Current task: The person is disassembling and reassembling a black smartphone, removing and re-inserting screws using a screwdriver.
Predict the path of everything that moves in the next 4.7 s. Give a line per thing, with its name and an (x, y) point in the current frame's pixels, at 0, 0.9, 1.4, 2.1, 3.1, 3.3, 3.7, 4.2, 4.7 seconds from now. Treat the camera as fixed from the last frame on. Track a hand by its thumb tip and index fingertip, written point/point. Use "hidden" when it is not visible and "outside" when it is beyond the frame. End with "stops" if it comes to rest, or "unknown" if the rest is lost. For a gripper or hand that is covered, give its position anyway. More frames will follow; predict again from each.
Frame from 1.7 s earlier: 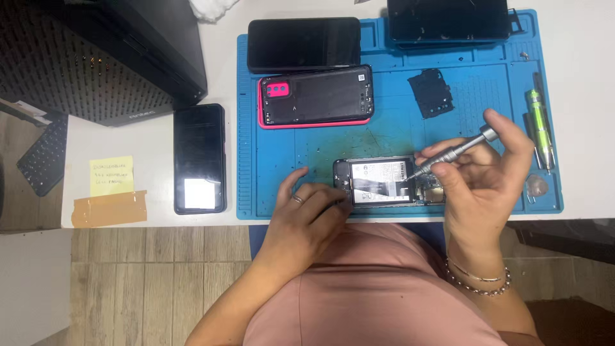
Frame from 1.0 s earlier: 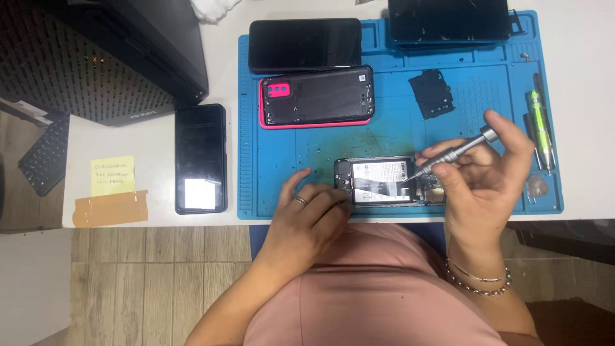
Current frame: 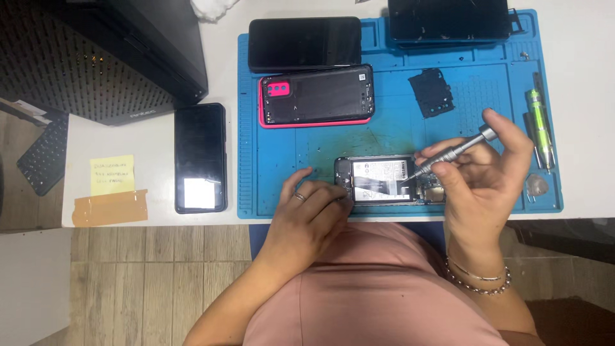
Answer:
silver precision screwdriver: (453, 152) (453, 152) (452, 152) (433, 164) (392, 179) stops
right hand: (435, 160)/(487, 118) (435, 160)/(488, 118) (436, 160)/(488, 118) (414, 168)/(467, 131) (379, 192)/(413, 150) stops

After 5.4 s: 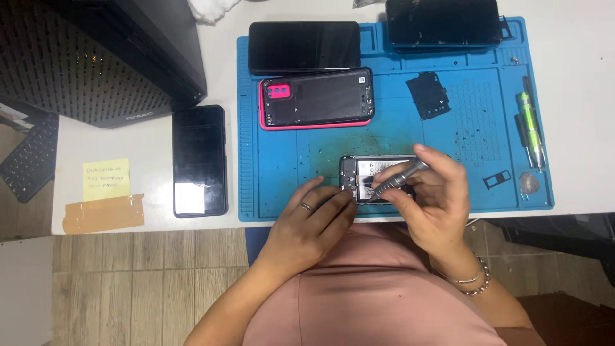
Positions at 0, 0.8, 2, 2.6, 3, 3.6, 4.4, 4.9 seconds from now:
silver precision screwdriver: (398, 179) (386, 178) (386, 177) (387, 177) (388, 177) (386, 184) (375, 204) (377, 202)
right hand: (384, 193)/(417, 152) (372, 192)/(400, 150) (373, 189)/(401, 149) (375, 190)/(402, 148) (376, 189)/(404, 150) (376, 194)/(400, 153) (368, 214)/(375, 200) (370, 214)/(380, 193)

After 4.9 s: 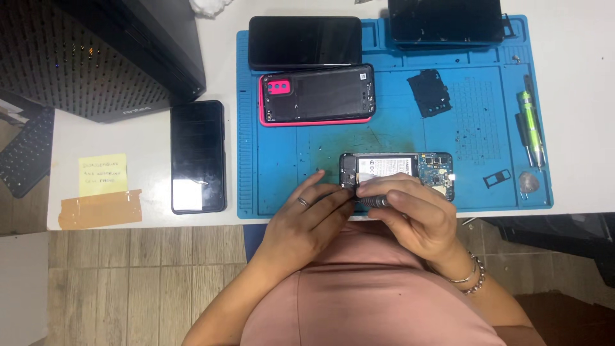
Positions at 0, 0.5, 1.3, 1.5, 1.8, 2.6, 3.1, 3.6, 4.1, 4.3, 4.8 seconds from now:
right hand: (370, 213)/(382, 192) (372, 209)/(385, 187) (369, 208)/(384, 187) (371, 212)/(384, 193) (369, 210)/(382, 189) (364, 210)/(375, 185) (368, 208)/(372, 185) (370, 202)/(378, 177) (372, 204)/(385, 174) (362, 202)/(392, 165) (364, 207)/(392, 171)

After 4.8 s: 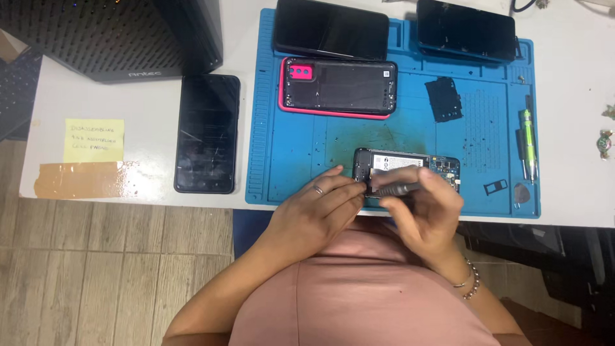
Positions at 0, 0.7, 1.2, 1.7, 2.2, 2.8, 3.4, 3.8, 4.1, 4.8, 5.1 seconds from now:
silver precision screwdriver: (397, 189) (396, 188) (476, 182) (507, 176) (511, 176) (520, 165) (581, 166) (565, 166) (563, 166) (557, 164) (554, 165)
black plastic motherboard cover: (444, 99) (444, 99) (444, 99) (444, 99) (444, 99) (444, 99) (444, 99) (447, 102) (449, 105) (453, 112) (438, 115)
left hand: (362, 207)/(363, 201) (361, 209)/(362, 200) (369, 207)/(371, 197) (369, 198)/(375, 191) (377, 197)/(377, 198) (401, 202)/(414, 164) (391, 205)/(399, 165) (445, 118)/(441, 89) (464, 89)/(465, 76) (461, 116)/(472, 97) (454, 108)/(472, 97)
right hand: (381, 200)/(422, 165) (391, 198)/(419, 165) (456, 185)/(534, 170) (482, 179)/(563, 161) (488, 178)/(565, 159) (519, 170)/(581, 148) (580, 166)/outside (562, 166)/outside (558, 166)/outside (552, 164)/outside (551, 164)/outside

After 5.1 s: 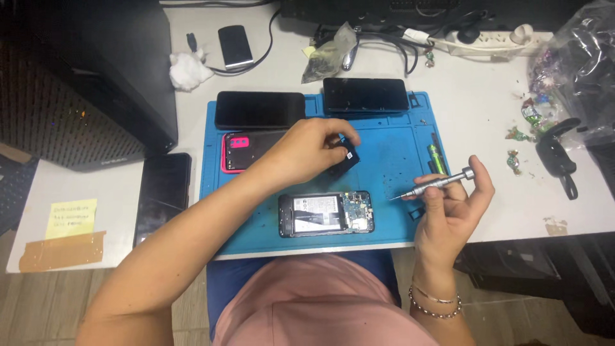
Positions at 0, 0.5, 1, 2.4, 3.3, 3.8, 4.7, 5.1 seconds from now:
black plastic motherboard cover: (342, 159) (354, 193) (357, 184) (363, 212) (363, 214) (366, 217) (360, 214) (358, 212)
left hand: (343, 151)/(356, 141) (351, 188)/(366, 171) (353, 186)/(370, 144) (372, 220)/(380, 207) (359, 228)/(364, 201) (359, 230)/(365, 206) (358, 233)/(367, 198) (344, 205)/(354, 173)
right hand: (430, 184)/(474, 160) (432, 183)/(477, 161) (431, 185)/(477, 162) (431, 185)/(474, 161) (430, 186)/(474, 162) (427, 185)/(468, 159) (425, 185)/(470, 160) (440, 188)/(487, 167)

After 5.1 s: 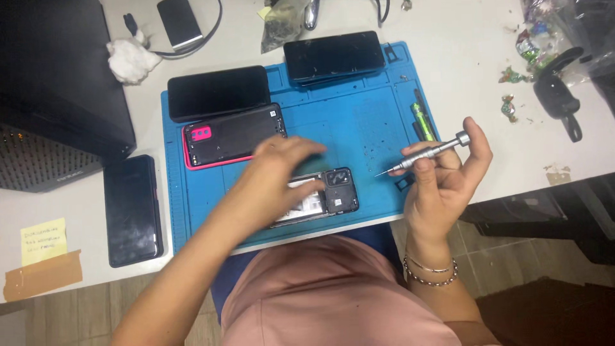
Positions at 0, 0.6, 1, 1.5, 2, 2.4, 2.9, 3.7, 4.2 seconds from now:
left hand: (319, 189)/(325, 152) (321, 134)/(324, 130) (323, 125)/(328, 133) (316, 133)/(315, 137) (305, 142)/(309, 141) (225, 161)/(233, 154) (230, 185)/(232, 184) stops
right hand: (421, 155)/(472, 123) (418, 155)/(467, 122) (419, 156)/(466, 122) (417, 156)/(467, 123) (417, 156)/(465, 123) (415, 152)/(466, 125) (416, 151)/(465, 123) (412, 152)/(456, 124) (411, 150)/(457, 125)

